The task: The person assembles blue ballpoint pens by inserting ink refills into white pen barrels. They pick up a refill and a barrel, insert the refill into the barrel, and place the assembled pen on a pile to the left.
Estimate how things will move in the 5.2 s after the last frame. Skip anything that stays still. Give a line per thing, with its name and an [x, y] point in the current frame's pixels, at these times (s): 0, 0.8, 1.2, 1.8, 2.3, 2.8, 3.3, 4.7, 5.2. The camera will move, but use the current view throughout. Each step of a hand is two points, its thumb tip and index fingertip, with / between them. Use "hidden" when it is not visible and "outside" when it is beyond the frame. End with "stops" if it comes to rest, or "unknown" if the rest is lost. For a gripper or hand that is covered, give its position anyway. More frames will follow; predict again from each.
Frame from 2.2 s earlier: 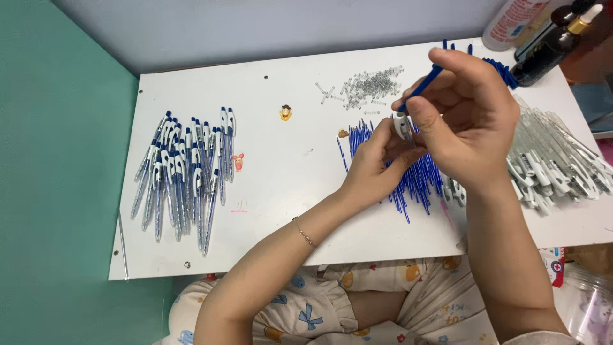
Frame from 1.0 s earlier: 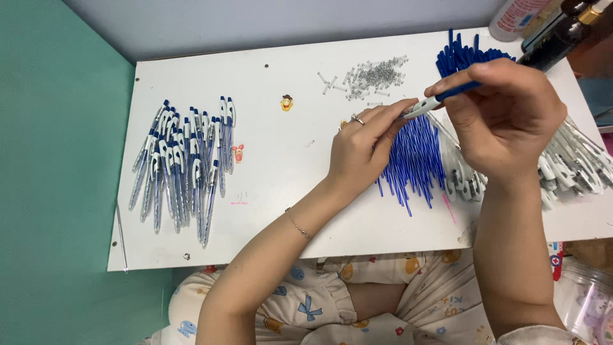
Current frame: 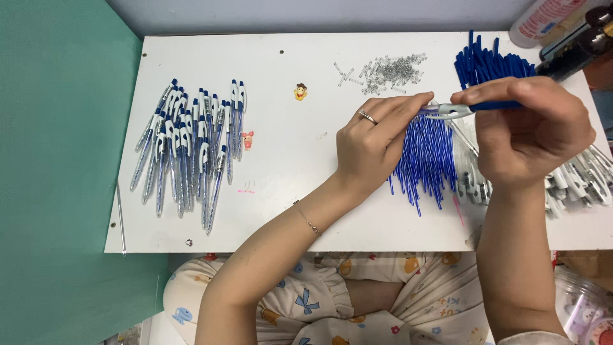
clear pen barrel with white clip: [428, 112] [434, 118] [437, 118] [447, 122] [430, 99] hidden hidden hidden hidden
dark blue pen plunger: [494, 105] [485, 118] [488, 114] [492, 83] [456, 51] hidden hidden hidden hidden
left hand: [390, 116]/[427, 96] [414, 115]/[436, 102] [425, 119]/[441, 102] [445, 137]/[451, 110] [423, 123]/[427, 94] [177, 193]/[175, 184] [258, 122]/[256, 116] [373, 76]/[378, 77] [386, 88]/[387, 90]
right hand: [492, 100]/[516, 87] [485, 114]/[505, 97] [492, 108]/[504, 92] [491, 87]/[492, 60] [429, 87]/[482, 31] [384, 146]/[400, 141] [404, 139]/[407, 142] [391, 119]/[389, 116] [395, 107]/[394, 103]

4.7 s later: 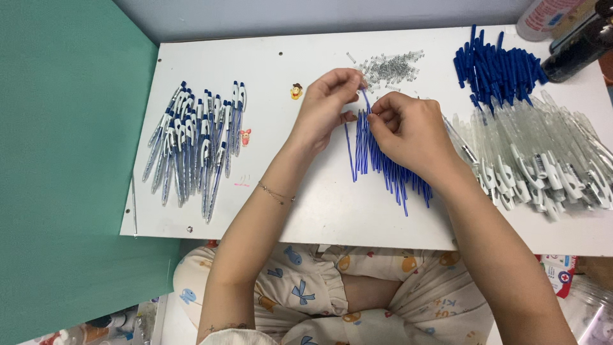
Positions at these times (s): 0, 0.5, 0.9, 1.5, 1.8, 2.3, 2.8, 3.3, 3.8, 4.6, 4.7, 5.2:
thin blue ink refill: [367, 102] [373, 99] [339, 75] [325, 71] [328, 72] [331, 79] [379, 108] [384, 105] [373, 117] hidden hidden hidden
clear pen barrel with white clip: hidden hidden hidden hidden hidden hidden [449, 43] [408, 43] [419, 53] [379, 84] [368, 83] [363, 98]
left hand: [358, 77]/[365, 78] [371, 89]/[374, 90] [335, 63]/[337, 61] [319, 60]/[324, 54] [322, 61]/[328, 54] [329, 67]/[333, 58] [380, 100]/[390, 97] [387, 106]/[396, 99] [383, 101]/[393, 85] [377, 84]/[386, 67] [362, 73]/[367, 51] [357, 70]/[356, 51]
right hand: [376, 119]/[375, 116] [378, 108]/[377, 104] [427, 83]/[420, 79] [383, 39]/[395, 30] [386, 56]/[381, 61] [434, 123]/[451, 120] [450, 38]/[453, 34] [407, 34]/[417, 27] [425, 33]/[422, 40] [389, 102]/[380, 103] [406, 102]/[397, 104] [461, 80]/[467, 70]

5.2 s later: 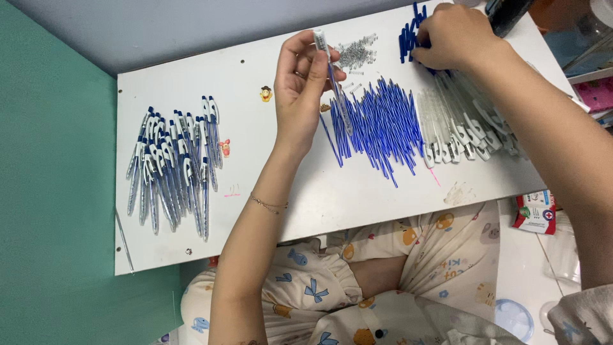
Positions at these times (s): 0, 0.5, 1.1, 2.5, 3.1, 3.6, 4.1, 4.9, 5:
clear pen barrel with white clip: [333, 81] [337, 87] [333, 81] [344, 83] [349, 87] [344, 83] [342, 86] [344, 82] [345, 80]
dark blue pen plunger: hidden hidden [399, 33] [339, 25] [363, 9] hidden hidden [344, 18] hidden
left hand: [322, 56]/[316, 38] [328, 58]/[329, 41] [331, 60]/[338, 43] [337, 71]/[346, 46] [349, 78]/[358, 38] [344, 75]/[349, 34] [343, 74]/[346, 33] [351, 72]/[346, 34] [349, 71]/[347, 33]
right hand: [417, 52]/[420, 43] [410, 55]/[422, 49] [397, 45]/[415, 41] [335, 30]/[338, 13] outside [341, 15]/[351, 15] [334, 21]/[343, 22] [343, 11]/[339, 14] [345, 10]/[342, 14]

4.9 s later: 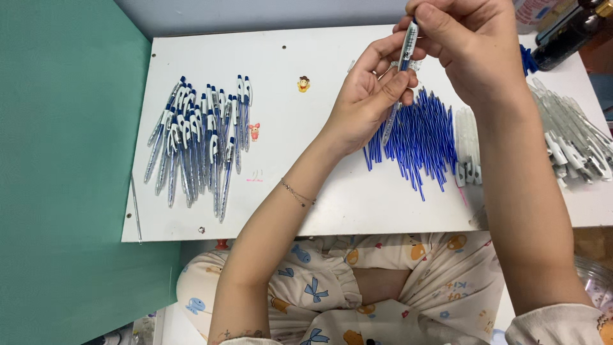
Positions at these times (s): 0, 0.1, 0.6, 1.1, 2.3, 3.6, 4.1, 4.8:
left hand: [408, 76]/[409, 36] [406, 75]/[410, 35] [415, 77]/[411, 40] [419, 76]/[408, 45] [252, 118]/[248, 104] [361, 52]/[364, 50] [390, 64]/[393, 58] [388, 76]/[390, 73]
right hand: [419, 11]/[411, 14] [420, 11]/[415, 14] [424, 10]/[431, 12] [414, 12]/[419, 26] [400, 134]/[403, 133] [395, 98]/[388, 94] [400, 85]/[393, 81] [492, 122]/[492, 114]

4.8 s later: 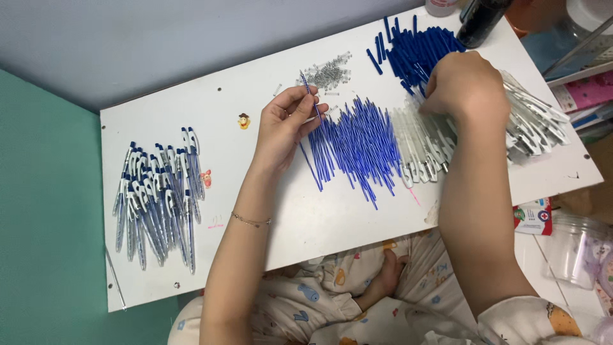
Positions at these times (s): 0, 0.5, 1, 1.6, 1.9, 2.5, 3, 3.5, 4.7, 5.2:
thin blue ink refill: [312, 100] [336, 116] [352, 132] [342, 132] hidden hidden hidden hidden hidden hidden
clear pen barrel with white clip: hidden [414, 60] [385, 49] [363, 60] [314, 82] [302, 101] [314, 106] [316, 103] [348, 124] [355, 128]
dark blue pen plunger: hidden hidden hidden hidden hidden [371, 64] [369, 85] [352, 39] [358, 73] [351, 89]
left hand: [311, 99]/[315, 94] [333, 113]/[339, 107] [353, 127]/[358, 122] [338, 117]/[338, 100] [314, 107]/[301, 71] [300, 95]/[309, 84] [311, 98]/[325, 91] [316, 101]/[334, 86] [348, 122]/[370, 107] [352, 129]/[374, 124]
right hand: [429, 113]/[428, 105] [425, 43]/[426, 52] [406, 11]/[408, 16] [372, 44]/[370, 22] [328, 70]/[325, 72] [379, 76]/[379, 63] [365, 90]/[381, 91] [360, 51]/[362, 45] [356, 57]/[344, 54] [350, 83]/[334, 69]

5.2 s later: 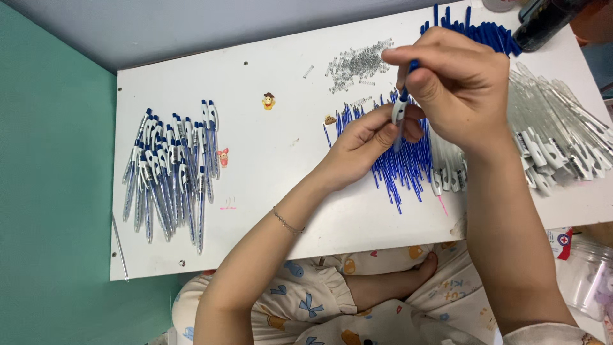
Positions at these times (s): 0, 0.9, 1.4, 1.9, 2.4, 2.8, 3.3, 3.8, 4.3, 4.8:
clear pen barrel with white clip: [397, 125] [406, 128] [402, 127] [395, 130] [348, 100] hidden hidden hidden hidden hidden
dark blue pen plunger: [408, 80] [407, 77] [396, 66] [384, 77] [363, 62] hidden hidden hidden hidden hidden
thin blue ink refill: hidden hidden hidden hidden hidden hidden [367, 108] [349, 84] [361, 97] [349, 102]
left hand: [396, 125]/[418, 123] [403, 130]/[422, 132] [398, 128]/[418, 122] [392, 121]/[410, 118] [348, 118]/[348, 99] [184, 188]/[173, 178] [260, 138]/[244, 129] [353, 86]/[365, 100] [367, 99]/[379, 105] [352, 104]/[348, 107]
right hand: [411, 73]/[390, 55] [404, 64]/[387, 65] [390, 72]/[384, 55] [376, 87]/[374, 66] [398, 54]/[393, 41] [373, 146]/[401, 148] [379, 137]/[385, 142] [451, 68]/[450, 64] [470, 135]/[481, 149] [460, 136]/[478, 142]

